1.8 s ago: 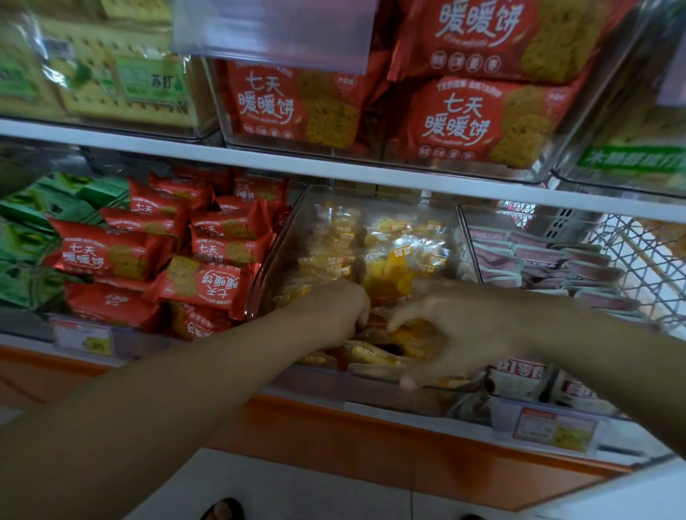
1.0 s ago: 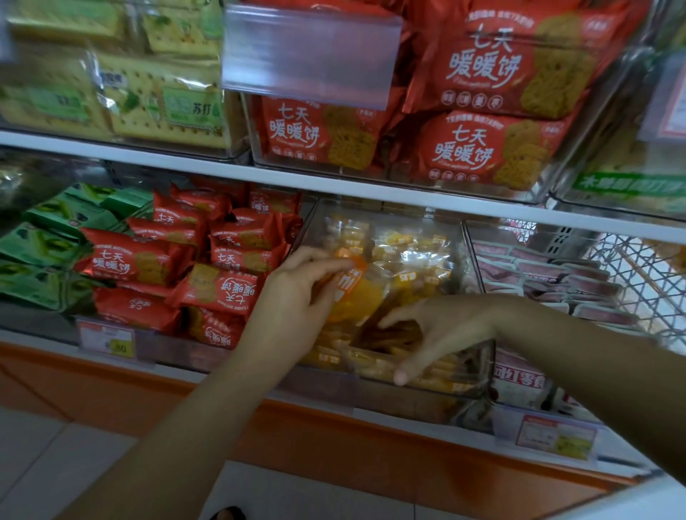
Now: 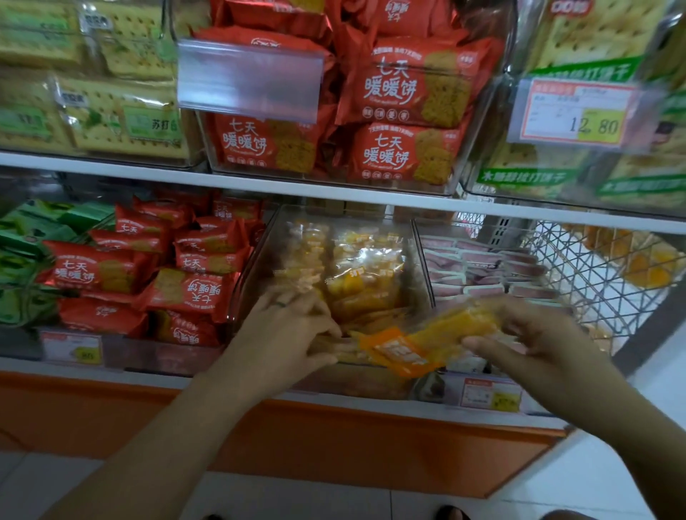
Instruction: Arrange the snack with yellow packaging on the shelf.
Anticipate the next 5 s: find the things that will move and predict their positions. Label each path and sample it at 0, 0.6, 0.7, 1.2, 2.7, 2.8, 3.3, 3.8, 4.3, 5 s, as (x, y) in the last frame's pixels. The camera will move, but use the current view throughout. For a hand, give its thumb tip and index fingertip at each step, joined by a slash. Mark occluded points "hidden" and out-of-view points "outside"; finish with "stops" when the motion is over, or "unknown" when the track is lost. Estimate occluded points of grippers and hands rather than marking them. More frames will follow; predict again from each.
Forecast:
yellow snack packet with orange label: (431, 339) (366, 348) (369, 351) (370, 352) hidden hidden hidden hidden hidden hidden
left hand: (344, 356)/(347, 332) (356, 322)/(346, 315) (360, 324)/(348, 320) (366, 321)/(367, 325) (377, 338)/(339, 295) (382, 339)/(347, 293) (389, 352)/(341, 283) (402, 364)/(350, 275) (411, 365)/(359, 282) (417, 362)/(356, 271)
right hand: (453, 342)/(446, 329) (399, 373)/(394, 355) (400, 388)/(392, 372) (387, 359)/(395, 354) (417, 355)/(427, 307) (417, 356)/(427, 308) (416, 352)/(422, 309) (416, 349)/(424, 311) (417, 344)/(428, 312) (422, 346)/(432, 306)

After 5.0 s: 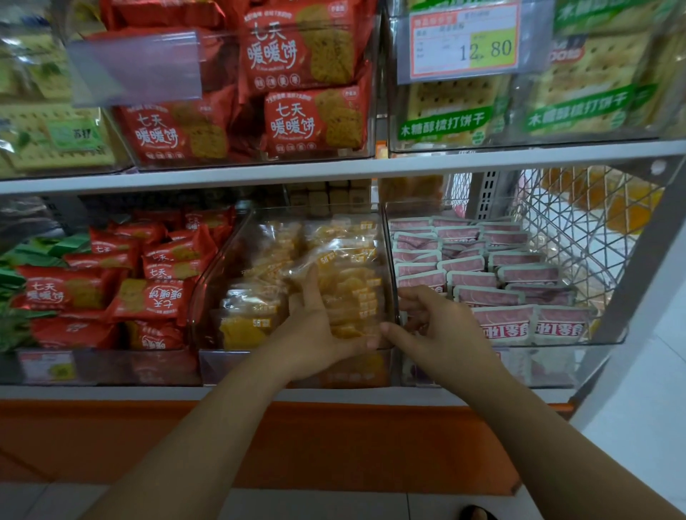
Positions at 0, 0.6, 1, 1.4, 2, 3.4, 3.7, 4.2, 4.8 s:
yellow snack packet with orange label: hidden hidden (299, 270) (299, 270) (312, 282) (306, 284) (300, 286) (317, 266) (253, 268)
left hand: (378, 341)/(312, 257) (386, 344)/(334, 251) (379, 339)/(328, 255) (362, 304)/(289, 260) (324, 255)/(335, 247) (257, 274)/(271, 268) (257, 291)/(268, 294) (253, 295)/(264, 299) (231, 304)/(255, 294)
right hand: (379, 321)/(390, 281) (371, 331)/(378, 289) (358, 263)/(355, 234) (347, 280)/(325, 272) (356, 292)/(343, 286) (332, 265)/(341, 269) (296, 276)/(293, 275) (345, 248)/(323, 241) (249, 240)/(247, 243)

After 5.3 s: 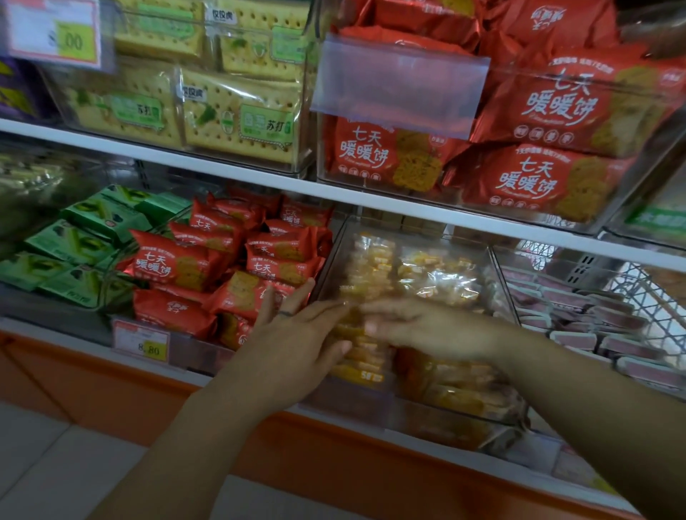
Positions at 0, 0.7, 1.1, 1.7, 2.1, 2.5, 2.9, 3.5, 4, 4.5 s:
yellow snack packet with orange label: (356, 327) (352, 353) hidden hidden hidden hidden hidden hidden hidden hidden
yellow snack packet with orange label: hidden hidden (417, 312) (413, 295) (376, 306) (371, 292) (369, 295) (367, 304) (364, 286) (370, 293)
left hand: (350, 337)/(356, 294) (346, 354)/(355, 327) (350, 335)/(365, 305) (398, 368)/(387, 306) (385, 386)/(361, 334) (387, 379)/(356, 325) (384, 376)/(354, 329) (387, 366)/(352, 333) (387, 365)/(348, 324) (391, 365)/(339, 317)
right hand: (360, 331)/(351, 314) (336, 372)/(334, 330) (424, 295)/(408, 280) (422, 269)/(420, 272) (380, 292)/(375, 294) (387, 280)/(383, 282) (380, 306)/(374, 297) (372, 307)/(370, 315) (380, 269)/(379, 282) (417, 280)/(414, 284)

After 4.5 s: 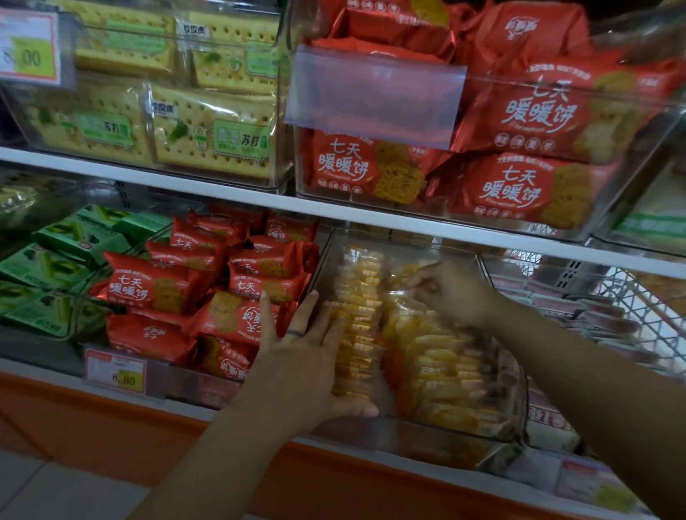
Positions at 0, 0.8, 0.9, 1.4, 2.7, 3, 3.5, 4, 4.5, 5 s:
yellow snack packet with orange label: (405, 295) (407, 303) (408, 299) (423, 319) hidden hidden hidden hidden hidden hidden
left hand: (383, 385)/(328, 334) (380, 384)/(322, 339) (388, 398)/(336, 325) (341, 408)/(338, 345) (344, 394)/(317, 327) (348, 376)/(336, 303) (400, 389)/(385, 381) (435, 308)/(427, 280) (472, 330)/(438, 294) (503, 325)/(460, 340)
right hand: (407, 293)/(404, 297) (414, 302)/(408, 295) (413, 296)/(410, 297) (424, 320)/(436, 330) (334, 355)/(329, 330) (349, 361)/(352, 366) (457, 396)/(431, 333) (484, 344)/(472, 314) (501, 336)/(492, 312) (501, 337)/(493, 313)

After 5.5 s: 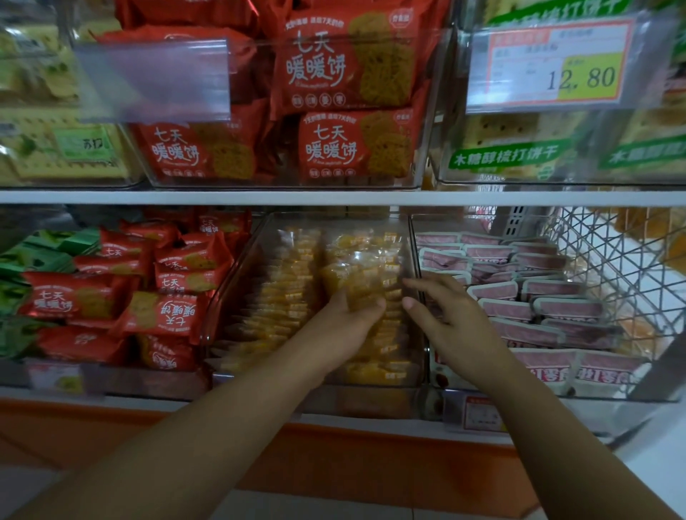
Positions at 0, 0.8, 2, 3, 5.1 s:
yellow snack packet in clear wrapper: (362, 277) (359, 272) (353, 274) (372, 267) hidden
left hand: (387, 287)/(368, 273) (377, 272)/(370, 265) (379, 282)/(330, 260) (397, 276)/(350, 249) (386, 241)/(389, 243)
right hand: (403, 299)/(398, 277) (385, 268)/(374, 257) (359, 267)/(354, 261) (385, 267)/(397, 279) (383, 269)/(369, 276)

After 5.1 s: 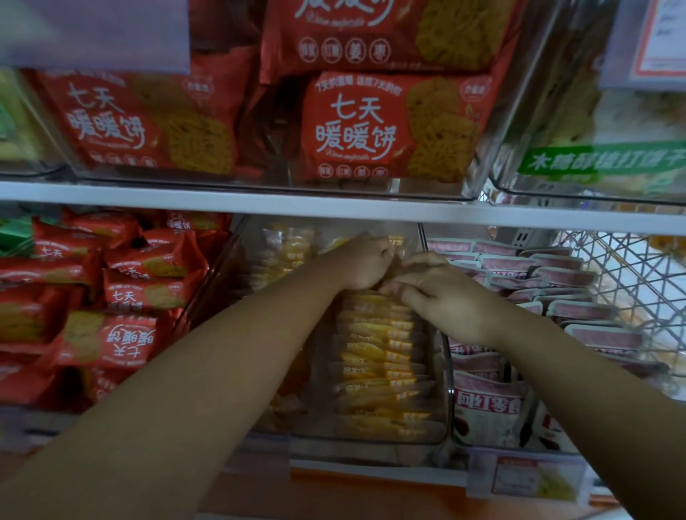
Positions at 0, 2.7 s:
left hand: (392, 247)/(393, 248) (290, 256)/(303, 247)
right hand: (392, 285)/(374, 290) (385, 288)/(376, 267)

